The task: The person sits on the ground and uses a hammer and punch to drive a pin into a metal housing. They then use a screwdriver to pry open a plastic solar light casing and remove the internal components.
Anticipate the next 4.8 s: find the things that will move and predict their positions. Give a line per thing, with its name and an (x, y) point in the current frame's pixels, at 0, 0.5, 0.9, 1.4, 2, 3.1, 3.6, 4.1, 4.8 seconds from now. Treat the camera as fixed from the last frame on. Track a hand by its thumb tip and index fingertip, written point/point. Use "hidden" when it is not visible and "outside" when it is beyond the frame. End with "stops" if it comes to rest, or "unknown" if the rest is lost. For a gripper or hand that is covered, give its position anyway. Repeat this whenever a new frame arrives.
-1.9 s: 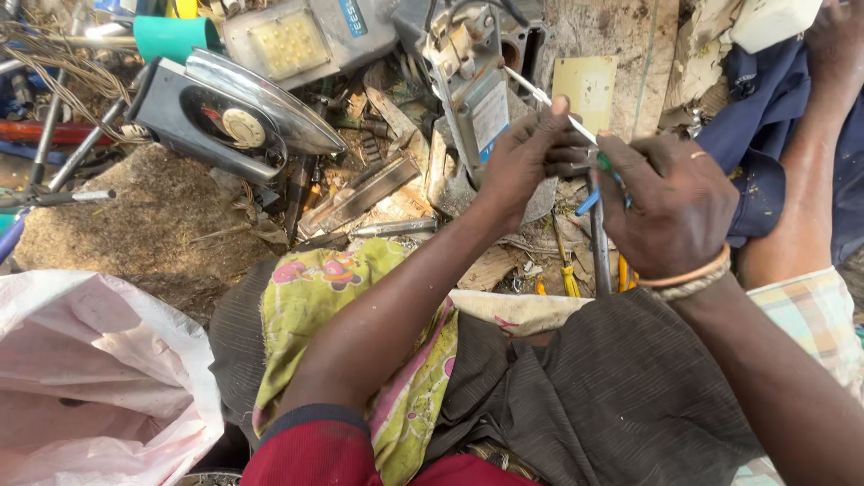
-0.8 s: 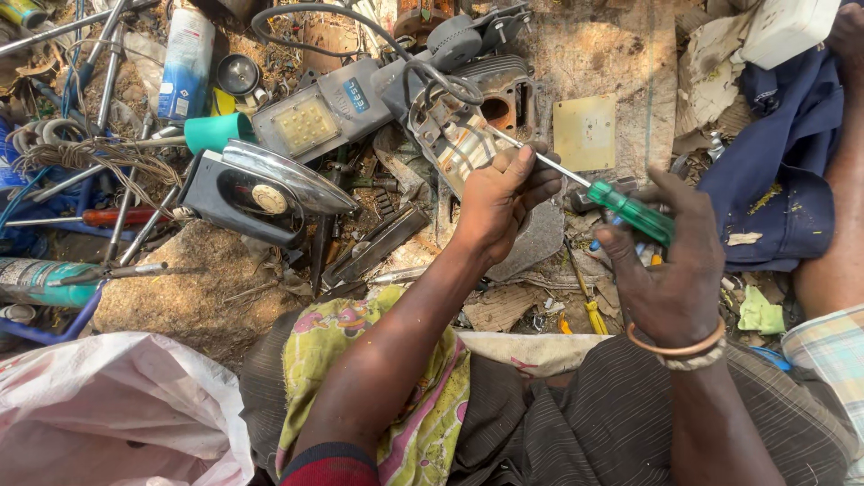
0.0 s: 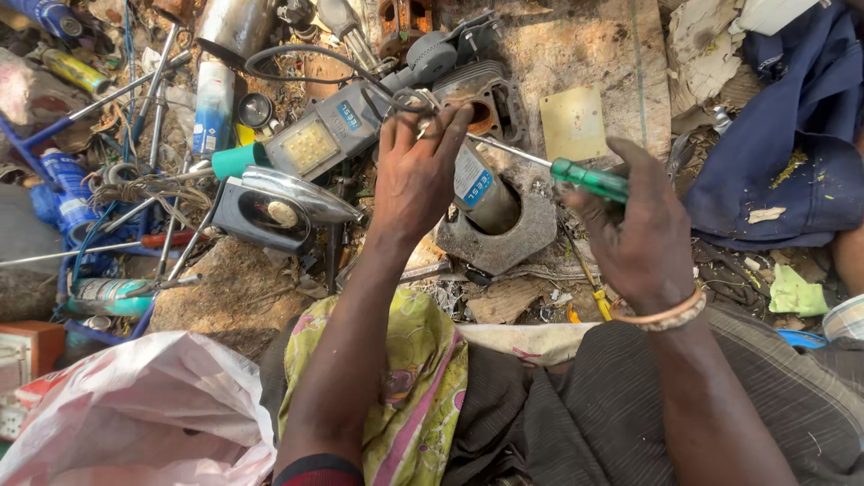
green-handled screwdriver: (548, 166) (545, 153) (538, 139) (543, 123) (586, 128) (609, 128) (611, 129) (595, 109) (531, 179)
open grey light housing with black cable: (467, 173) (466, 166) (457, 150) (456, 151) (462, 153) (460, 161) (459, 157) (461, 144) (457, 153)
left hand: (438, 145)/(459, 109) (447, 133)/(461, 120) (446, 111)/(464, 102) (457, 107)/(462, 111) (457, 99)/(463, 100) (447, 104)/(455, 115) (455, 103)/(458, 106) (253, 341)/(246, 333) (448, 159)/(409, 139)
right hand: (570, 192)/(599, 165) (572, 176)/(595, 154) (572, 165)/(584, 166) (572, 151)/(588, 142) (637, 144)/(629, 153) (682, 153)/(667, 153) (680, 151)/(659, 155) (633, 148)/(633, 149) (564, 188)/(576, 179)

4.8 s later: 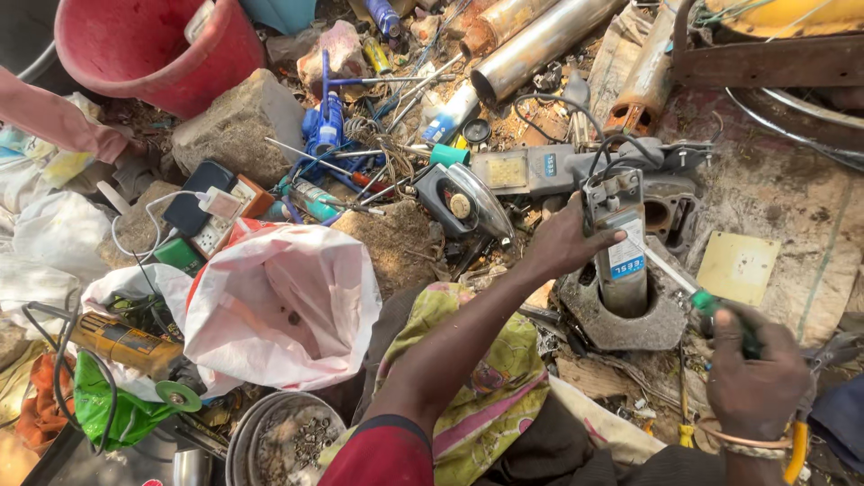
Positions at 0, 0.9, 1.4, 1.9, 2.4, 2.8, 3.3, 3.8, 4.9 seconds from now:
green-handled screwdriver: (694, 290) (658, 320) (658, 321) (657, 317) (657, 299) (657, 315) (662, 315) (669, 318) (680, 301)
left hand: (622, 237)/(592, 207) (638, 249)/(568, 190) (632, 249)/(580, 194) (636, 263)/(603, 235) (630, 266)/(597, 234) (640, 242)/(612, 235) (639, 268)/(598, 238) (635, 267)/(599, 232) (646, 273)/(658, 289)
right hand: (728, 312)/(740, 313) (659, 341)/(673, 322) (679, 343)/(672, 331) (677, 331)/(663, 324) (662, 331)/(669, 301) (676, 326)/(662, 316) (676, 323)/(665, 317) (705, 318)/(685, 317) (688, 326)/(698, 305)

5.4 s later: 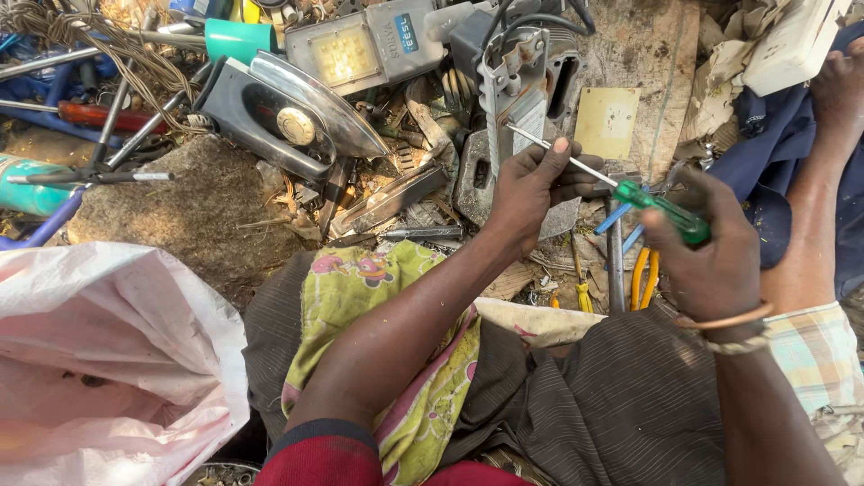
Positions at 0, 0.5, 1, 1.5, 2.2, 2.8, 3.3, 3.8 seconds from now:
green-handled screwdriver: (610, 182) (613, 181) (613, 182) (613, 178) (654, 209) (663, 196) (733, 191) (694, 188)
open grey light housing with black cable: (520, 108) (520, 108) (520, 108) (520, 108) (520, 108) (520, 108) (520, 108) (496, 127)
left hand: (561, 144)/(577, 153) (551, 140)/(570, 147) (526, 133)/(533, 149) (506, 133)/(513, 109) (529, 141)/(532, 124) (100, 364)/(90, 357) (469, 177)/(477, 144) (495, 60)/outside
right hand: (658, 210)/(654, 197) (650, 219)/(675, 202) (649, 215)/(669, 194) (657, 207)/(667, 195) (694, 233)/(704, 236) (701, 229)/(711, 229) (757, 239)/(718, 223) (683, 234)/(676, 213)

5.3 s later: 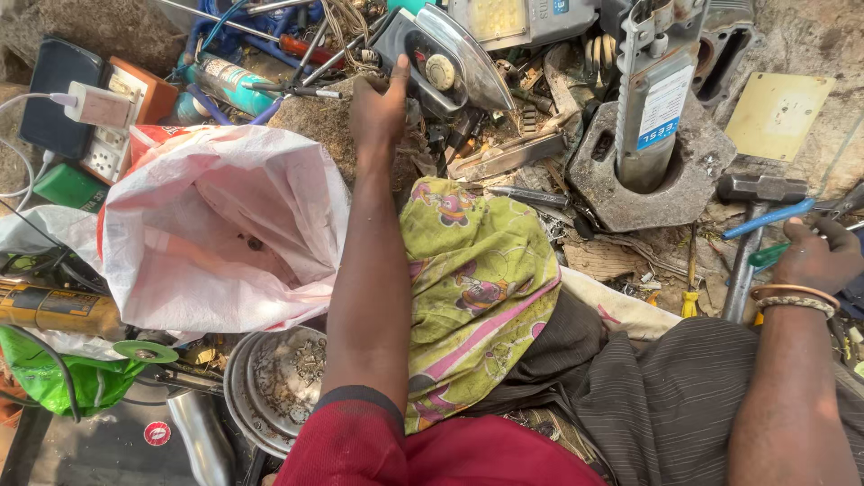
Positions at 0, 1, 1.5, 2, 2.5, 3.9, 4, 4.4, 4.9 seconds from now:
green-handled screwdriver: (775, 252) (764, 249) (762, 253) (753, 249) (746, 245) stops
black and chrome clothes iron: (443, 70) (521, 116) stops
left hand: (410, 57)/(384, 78) (457, 106)/(434, 87) (471, 110)/(476, 75) (487, 121)/(477, 122) (510, 136)/(506, 131) (274, 75)/(265, 58) (232, 100)/(214, 95) (244, 112)/(237, 114) (241, 113)/(239, 108)
right hand: (791, 224)/(823, 214) (789, 210)/(803, 199) (786, 206)/(798, 197) (784, 203)/(795, 193) (783, 206)/(794, 193) (793, 206)/(803, 199) (792, 204)/(800, 196) (794, 200)/(799, 194) (783, 198)/(793, 195)

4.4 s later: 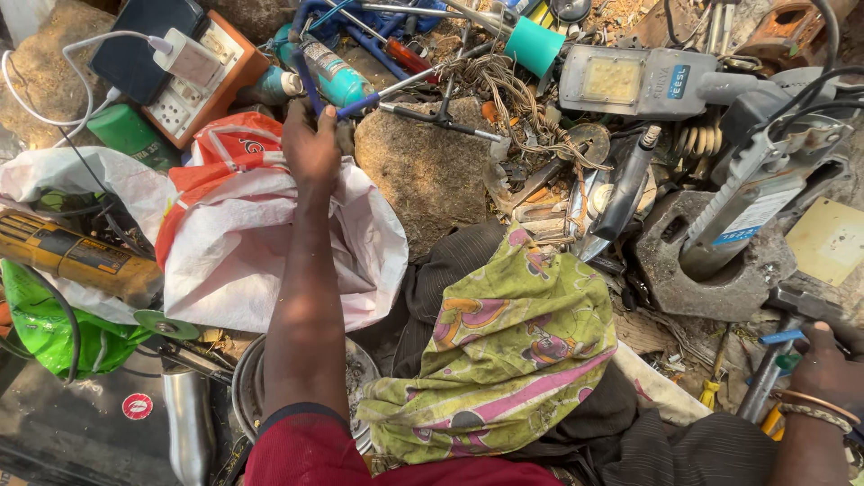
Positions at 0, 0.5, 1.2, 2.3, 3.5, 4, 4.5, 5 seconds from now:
green-handled screwdriver: (788, 360) (786, 360) (845, 370) stops
open grey light housing with black cable: (751, 200) (751, 200) (751, 200) (751, 200) (743, 211) (744, 211) (736, 215) (745, 219)
T-handle socket wrench with light blue grip: hidden hidden hidden outside (845, 376) (851, 372) outside (855, 356)
left hand: (330, 110)/(321, 109) (326, 109)/(323, 102) outside outside (751, 196)/(751, 113) (752, 191)/(749, 117) (714, 192)/(738, 117) (722, 189)/(739, 115)
right hand: (818, 327)/(823, 322) (809, 322)/(817, 321) (745, 326)/(758, 319) (783, 324)/(795, 310) outside outside outside (841, 416)/outside

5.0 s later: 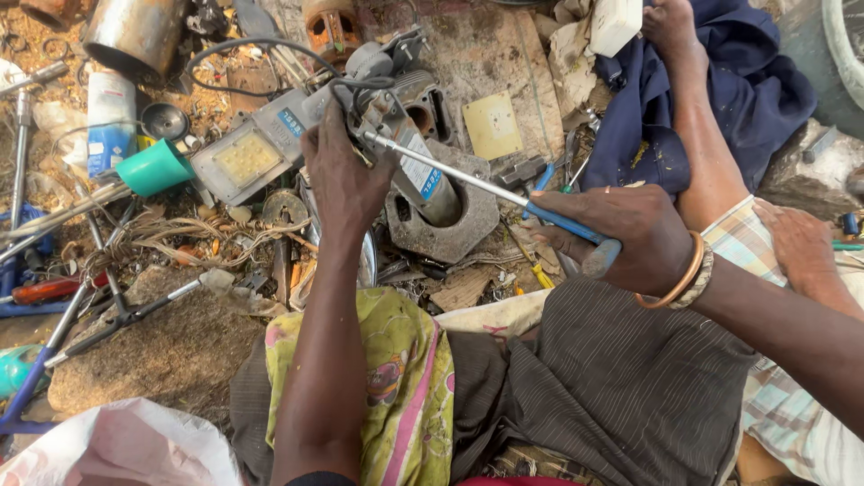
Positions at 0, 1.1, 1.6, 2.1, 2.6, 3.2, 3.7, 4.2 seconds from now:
open grey light housing with black cable: (410, 159) (383, 146) stops
T-handle socket wrench with light blue grip: (513, 198) (534, 203) (523, 218) (536, 198) (515, 205) (528, 193) (543, 169) (550, 178)
left hand: (383, 151)/(333, 102) (532, 218)/(551, 191) (514, 205)/(524, 187) (479, 160)/(476, 147) (510, 178)/(511, 170) (478, 157)/(477, 145) (526, 176)/(528, 160) (528, 175)/(537, 165)
right hand: (546, 240)/(539, 198) (613, 262)/(611, 214) (605, 265)/(596, 244) (603, 237)/(612, 222) (552, 245)/(549, 207) (595, 217)/(563, 209) (592, 227)/(572, 172) (630, 183)/(606, 162)

